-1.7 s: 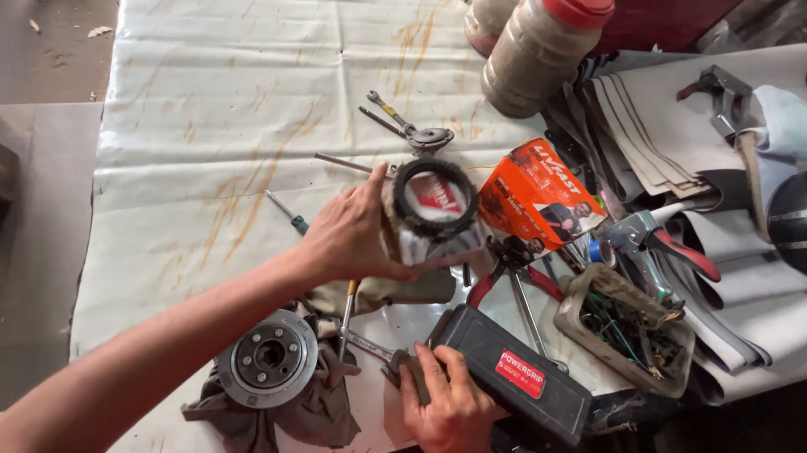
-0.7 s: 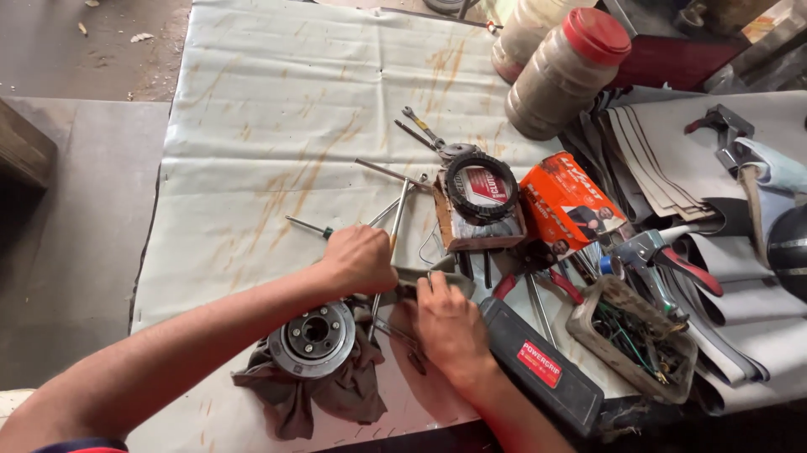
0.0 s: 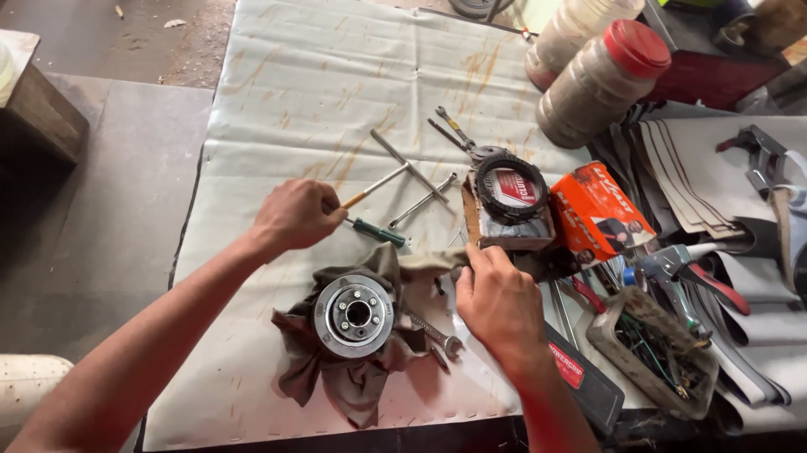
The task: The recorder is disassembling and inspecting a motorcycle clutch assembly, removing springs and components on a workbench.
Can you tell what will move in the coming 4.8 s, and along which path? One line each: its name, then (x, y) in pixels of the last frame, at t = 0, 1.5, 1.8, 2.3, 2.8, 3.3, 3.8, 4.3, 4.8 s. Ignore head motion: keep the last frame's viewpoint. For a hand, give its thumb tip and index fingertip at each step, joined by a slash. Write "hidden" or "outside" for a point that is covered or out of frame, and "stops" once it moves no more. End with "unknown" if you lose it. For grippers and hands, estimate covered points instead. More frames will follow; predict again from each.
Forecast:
T-handle socket wrench: (358, 198) (325, 175) (317, 172) stops
green-handled screwdriver: (368, 229) (427, 222) (419, 216) stops
olive-grey rag: (351, 375) (348, 396) stops
left hand: (342, 216)/(336, 214) (315, 205)/(317, 184) (331, 204)/(326, 198) (334, 210)/(329, 205) (333, 210)/(328, 204) (320, 203)/(311, 162) (320, 202)/(308, 160) (317, 203)/(305, 151) (319, 205)/(305, 152)
right hand: (463, 270)/(469, 251) (421, 236)/(438, 227) (386, 313)/(392, 304) (371, 335)/(369, 323) (374, 343)/(385, 328) (377, 340)/(381, 326) (378, 347)/(389, 326) (377, 340)/(382, 326) (376, 344)/(389, 321)

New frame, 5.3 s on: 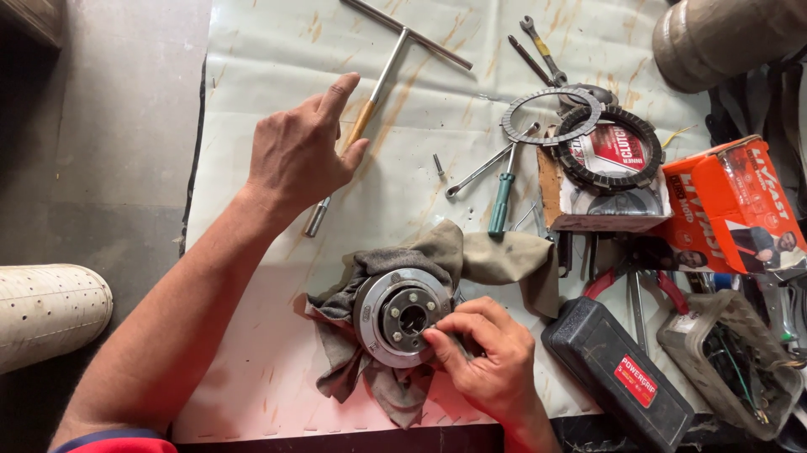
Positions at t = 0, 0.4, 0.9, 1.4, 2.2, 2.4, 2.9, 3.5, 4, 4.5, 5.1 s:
small spanner with yellow grip: hidden hidden hidden hidden hidden hidden (511, 381) (458, 356) (441, 327) (446, 293) (480, 321)
small steel bolt: (430, 328) (429, 327) (437, 327) (425, 181) (432, 174) stops
left hand: (361, 148)/(351, 76) (360, 147)/(349, 76) (359, 148)/(347, 80) (357, 150)/(345, 90) (360, 147)/(345, 91) (360, 148)/(344, 87) (365, 144)/(343, 83) (405, 399)/(393, 255) (405, 372)/(383, 263) (399, 368)/(382, 266) (399, 362)/(382, 262)
right hand: (430, 331)/(443, 324) (431, 329)/(438, 319) (445, 337)/(455, 328) (433, 198)/(426, 194) (424, 306)/(440, 303) (426, 302)/(439, 300) (501, 369)/(481, 318) (469, 383)/(465, 346) (442, 344)/(441, 308) (465, 295)/(438, 275) (483, 344)/(492, 336)

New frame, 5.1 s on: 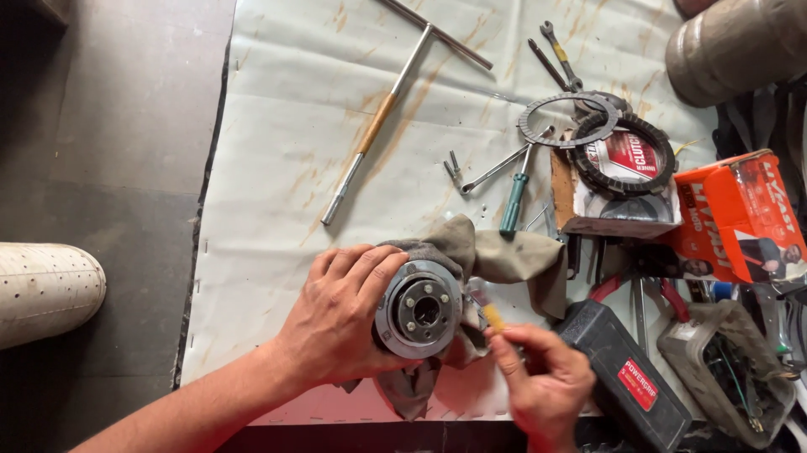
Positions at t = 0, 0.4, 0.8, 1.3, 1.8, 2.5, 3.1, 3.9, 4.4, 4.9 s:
round metal clutch assembly: (420, 308) (420, 307) (422, 308) (416, 308) (387, 327) (411, 309) (415, 311) stops
small spanner with yellow grip: (493, 318) (457, 343) (468, 327) (445, 259) (452, 292) (464, 340) (475, 335) (437, 266) (507, 293) (477, 293)
right hand: (495, 342)/(504, 333) (463, 365)/(467, 344) (478, 342)/(477, 323) (447, 242)/(431, 192) (394, 322)/(366, 276) (465, 372)/(471, 370) (481, 347)/(474, 315) (438, 240)/(439, 205) (532, 292)/(529, 285) (501, 286)/(494, 282)

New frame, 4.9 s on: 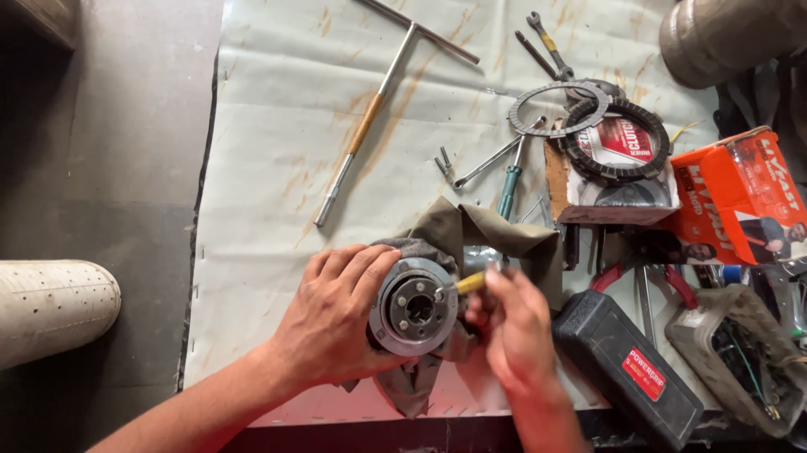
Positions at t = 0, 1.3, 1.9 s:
small spanner with yellow grip: (472, 283) (475, 310) (507, 288)
right hand: (495, 275)/(490, 271) (507, 317)/(503, 318) (447, 313)/(448, 299)

